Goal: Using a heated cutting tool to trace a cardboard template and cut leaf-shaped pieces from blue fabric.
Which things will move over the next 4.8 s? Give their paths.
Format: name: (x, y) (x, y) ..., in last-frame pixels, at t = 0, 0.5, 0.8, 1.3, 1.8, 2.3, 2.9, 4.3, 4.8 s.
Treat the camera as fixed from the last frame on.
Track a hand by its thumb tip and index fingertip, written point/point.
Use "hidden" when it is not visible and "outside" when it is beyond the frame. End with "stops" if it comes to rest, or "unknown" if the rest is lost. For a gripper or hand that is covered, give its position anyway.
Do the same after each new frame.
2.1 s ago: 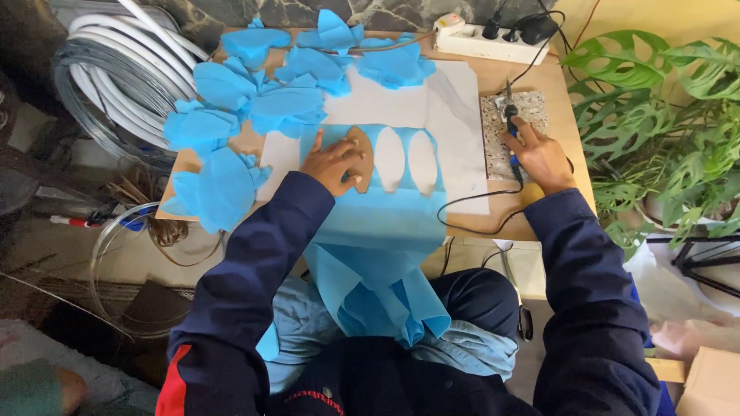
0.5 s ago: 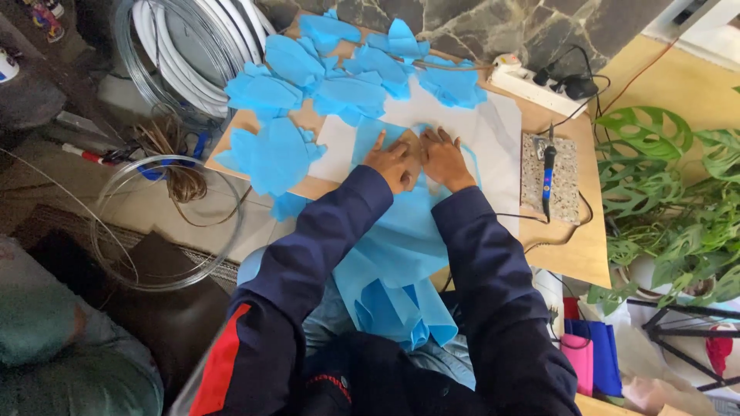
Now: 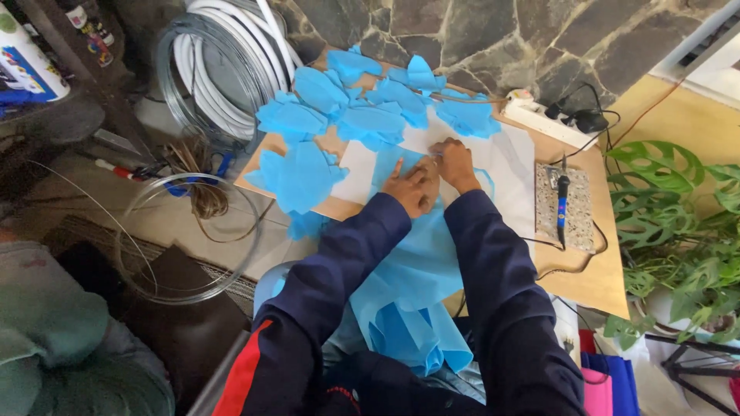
left hand: (428, 200)/(426, 186) (428, 202)/(427, 188) (427, 202)/(430, 183) (432, 197)/(433, 181) (432, 193)/(433, 177) (435, 187)/(435, 175) (434, 196)/(432, 181) (435, 200)/(433, 180) (435, 202)/(423, 164)
right hand: (436, 156)/(431, 152) (433, 152)/(432, 151) (432, 151)/(424, 147) (425, 150)/(421, 148) (417, 145)/(421, 143) (442, 148)/(440, 146) (437, 150)/(438, 146) (437, 171)/(441, 161) (440, 178)/(440, 172)

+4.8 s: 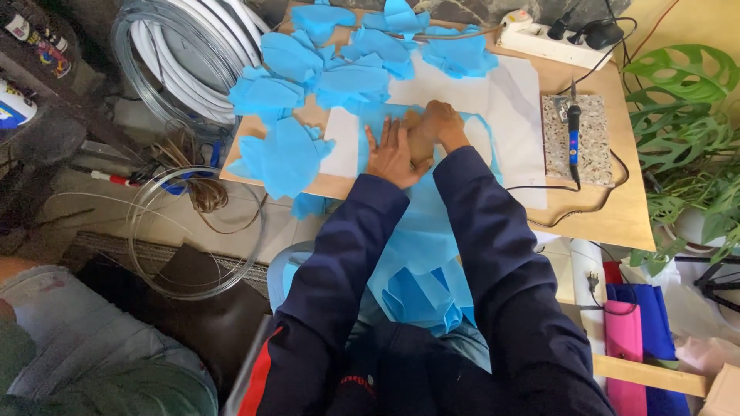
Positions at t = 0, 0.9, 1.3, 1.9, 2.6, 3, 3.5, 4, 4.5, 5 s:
leaf-shaped cardboard template: (419, 139) (476, 110) (462, 205) (459, 247) (455, 239) (479, 243) (443, 266) (428, 275) stops
large blue fabric sheet: (425, 211) (440, 202) (434, 217) stops
leaf-shaped blue fabric piece: hidden (462, 102) (445, 185) (449, 218) (437, 237) (401, 234) (370, 258) (382, 246) (383, 244) (388, 244)
left hand: (427, 162)/(407, 123) (408, 143)/(397, 117) (448, 178)/(455, 163) (460, 229)/(453, 220) (437, 231)/(439, 236) (383, 226)/(389, 228) (348, 238)/(356, 234) (399, 263)/(360, 226) (409, 272)/(395, 252) (410, 274)/(399, 250)
right hand: (430, 133)/(430, 127) (482, 85)/(492, 73) (457, 200)/(503, 143) (453, 241)/(497, 196) (461, 246)/(467, 231) (486, 243)/(479, 235) (454, 267)/(449, 264) (430, 275)/(419, 267) (427, 277)/(416, 273) (427, 275)/(422, 276)

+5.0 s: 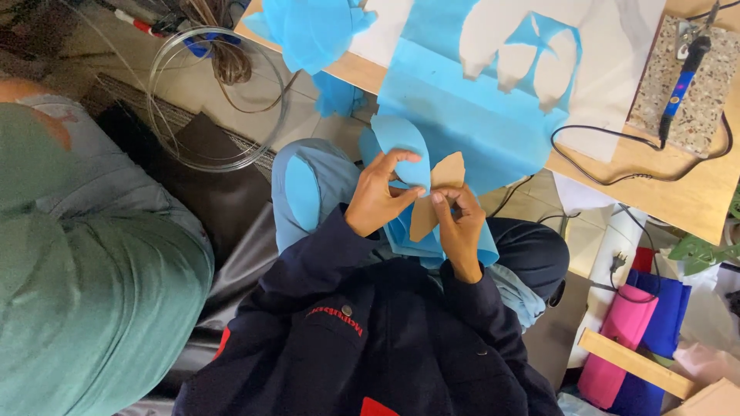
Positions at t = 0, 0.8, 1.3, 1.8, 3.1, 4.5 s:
leaf-shaped cardboard template: (437, 195) (441, 208) (451, 209) (454, 213) (515, 89) (514, 88)
leaf-shaped blue fabric piece: (404, 148) (352, 157) (271, 189) (301, 195) (392, 211) (403, 222)
left hand: (419, 188)/(415, 158) (374, 190)/(357, 149) (274, 199)/(263, 168) (302, 202)/(293, 167) (392, 193)/(396, 180) (408, 196)/(414, 205)
right hand: (438, 193)/(432, 194) (441, 202)/(439, 208) (446, 207)/(448, 208) (453, 208)/(453, 209) (520, 92)/(549, 49) (421, 199)/(418, 201)

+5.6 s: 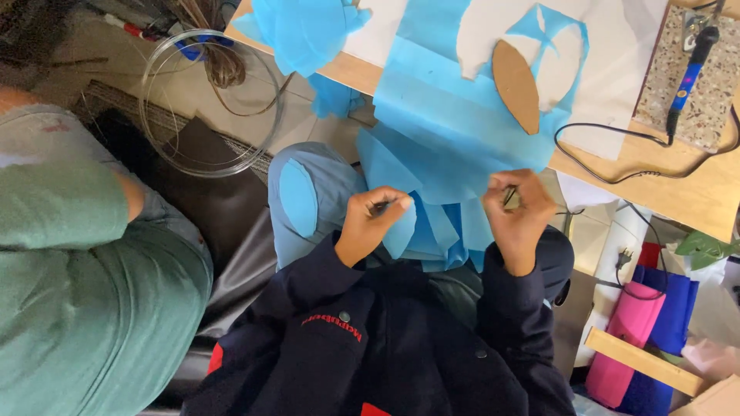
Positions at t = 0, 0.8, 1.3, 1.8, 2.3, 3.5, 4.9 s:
leaf-shaped cardboard template: (516, 87) (516, 87) (516, 87) (516, 87) (520, 86) (487, 15) (452, 28)
large blue fabric sheet: (459, 125) (459, 125) (459, 125) (459, 125) (459, 125) (483, 131) (474, 126)
leaf-shaped blue fabric piece: (400, 229) (379, 206) (292, 199) (299, 192) (286, 183) stops
left hand: (406, 197)/(413, 207) (366, 186)/(367, 181) (285, 180)/(279, 178) (298, 172)/(291, 152) (277, 181)/(253, 160) (471, 88)/(460, 53) (452, 67)/(450, 31)
right hand: (503, 182)/(492, 180) (389, 215)/(396, 205) (307, 226)/(311, 222) (322, 225)/(325, 213) (524, 111)/(542, 97) (508, 27)/(506, 7) (503, 79)/(511, 49)

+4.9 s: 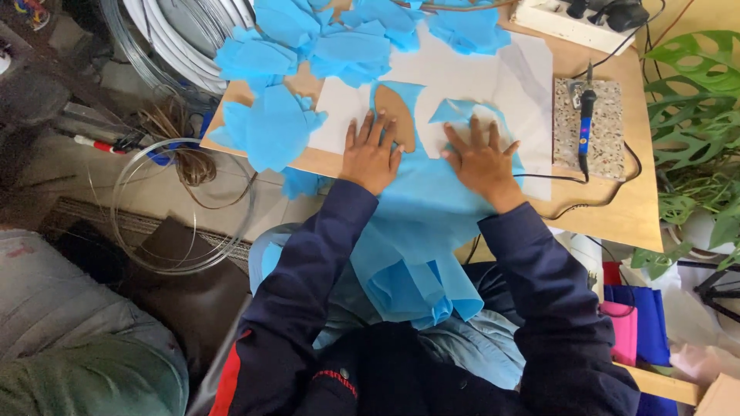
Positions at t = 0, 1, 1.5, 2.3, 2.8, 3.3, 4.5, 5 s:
large blue fabric sheet: (430, 191) (441, 188) (449, 191) (452, 200) (456, 201) stops
left hand: (402, 147)/(394, 122) (419, 171)/(406, 129) (420, 171)/(405, 129) (416, 157)/(412, 125) (416, 160)/(410, 125) (414, 162)/(410, 126) (405, 151)/(407, 128) (411, 151)/(407, 127)
right hand: (444, 151)/(446, 128) (443, 219)/(462, 191) (485, 239)/(492, 225) (520, 234)/(520, 247) (522, 235)/(521, 245) (521, 233)/(520, 247) (525, 242)/(527, 246) (530, 247)/(533, 246)

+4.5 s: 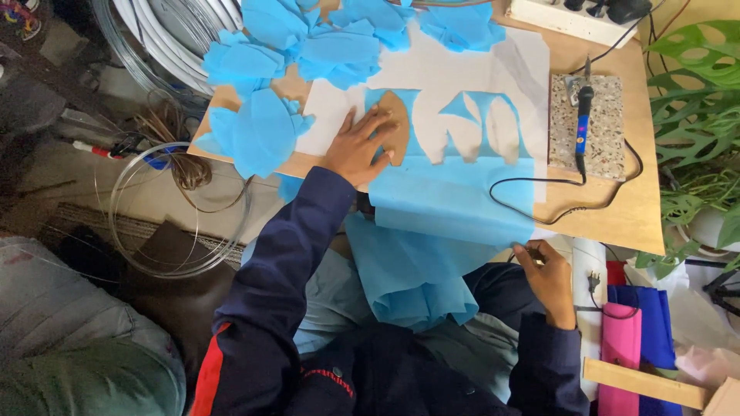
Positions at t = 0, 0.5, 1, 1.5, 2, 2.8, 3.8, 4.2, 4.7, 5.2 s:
blue and black soldering iron: (583, 120) (583, 120) (583, 120) (583, 120) (586, 119) (575, 117) (461, 85) stops
right hand: (517, 246)/(520, 250) (523, 250)/(527, 249) (575, 262)/(578, 261) (645, 162)/(642, 152) (588, 127)/(574, 124) (561, 110)/(564, 105) (447, 83)/(451, 78) stops

